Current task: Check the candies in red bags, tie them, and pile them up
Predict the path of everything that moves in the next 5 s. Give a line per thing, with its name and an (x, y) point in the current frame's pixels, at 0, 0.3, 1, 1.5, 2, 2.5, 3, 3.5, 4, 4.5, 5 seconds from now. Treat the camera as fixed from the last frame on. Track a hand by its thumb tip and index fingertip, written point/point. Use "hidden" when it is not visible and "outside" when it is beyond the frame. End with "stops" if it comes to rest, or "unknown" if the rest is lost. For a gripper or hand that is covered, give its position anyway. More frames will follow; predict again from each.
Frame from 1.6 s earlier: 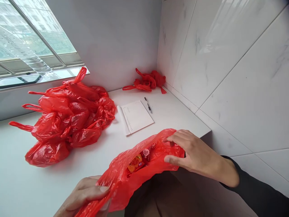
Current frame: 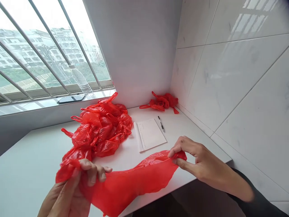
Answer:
red plastic bag of candies: (131, 182) (111, 189) (125, 194) (132, 203) (143, 209) (147, 195) (149, 188) (144, 192) (145, 192) (140, 191) (111, 166)
right hand: (175, 157)/(170, 159) (175, 163)/(175, 164) (172, 153)/(180, 156) (173, 165)/(175, 166) (150, 172)/(132, 163) (146, 161)/(146, 154) (147, 155)/(149, 154) (147, 165)/(140, 155) (143, 170)/(143, 169) (161, 156)/(164, 163) (163, 152)/(160, 149)

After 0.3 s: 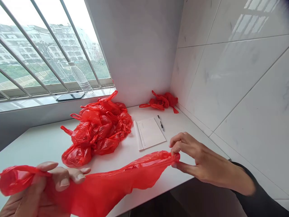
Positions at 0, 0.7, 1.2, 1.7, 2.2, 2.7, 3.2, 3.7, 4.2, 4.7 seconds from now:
red plastic bag of candies: (113, 184) (127, 189) (134, 197) (145, 202) (148, 190) (150, 183) (144, 187) (145, 187) (140, 187) (111, 164)
right hand: (175, 161)/(175, 161) (172, 150)/(180, 153) (173, 161)/(175, 163) (150, 168)/(133, 159) (147, 158)/(147, 152) (148, 153)/(149, 151) (147, 162)/(141, 153) (143, 167)/(143, 166) (161, 154)/(164, 161) (162, 150)/(160, 147)

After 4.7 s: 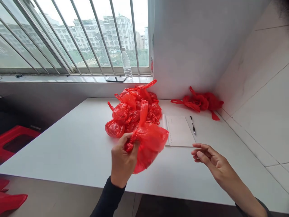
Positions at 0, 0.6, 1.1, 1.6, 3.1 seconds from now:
red plastic bag of candies: (147, 143) (122, 104) (124, 102) (123, 102) (131, 105)
red plastic bag of candies: (192, 103) (192, 103) (189, 98) (188, 102) (176, 157)
left hand: (136, 138)/(136, 138) (137, 114)/(133, 107) (136, 111)/(133, 106) (137, 109)/(133, 105) (170, 165)/(171, 165)
right hand: (197, 152)/(192, 146) (193, 134)/(189, 132) (184, 104)/(186, 101) (197, 99)/(194, 94) (183, 163)/(184, 163)

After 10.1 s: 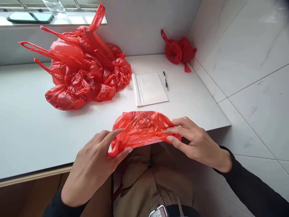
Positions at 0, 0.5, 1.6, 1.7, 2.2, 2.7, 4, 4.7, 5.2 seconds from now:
red plastic bag of candies: (142, 128) (131, 118) (137, 135) (137, 136) (136, 136) (134, 137) (134, 135) (131, 131) (136, 130)
left hand: (128, 146)/(124, 132) (99, 115)/(104, 112) (96, 129)/(100, 127) (103, 135)/(99, 120) (110, 139)/(99, 118) (105, 140)/(97, 120) (102, 135)/(95, 115) unknown
right hand: (171, 138)/(165, 134) (159, 126)/(144, 117) (153, 127)/(148, 127) (154, 124)/(154, 128) (141, 128)/(135, 129) (138, 126)/(137, 130) (153, 124)/(146, 120) (165, 135)/(160, 125) (170, 131)/(174, 136)

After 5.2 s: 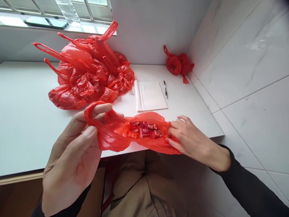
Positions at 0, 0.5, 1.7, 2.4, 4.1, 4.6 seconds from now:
red plastic bag of candies: (140, 133) (142, 133) (135, 124) (141, 130) (138, 136) outside
left hand: (91, 122)/(102, 107) (107, 131)/(105, 116) unknown
right hand: (169, 136)/(173, 141) (172, 133)/(169, 138) (153, 95)/(149, 104) (132, 111)/(127, 115) unknown

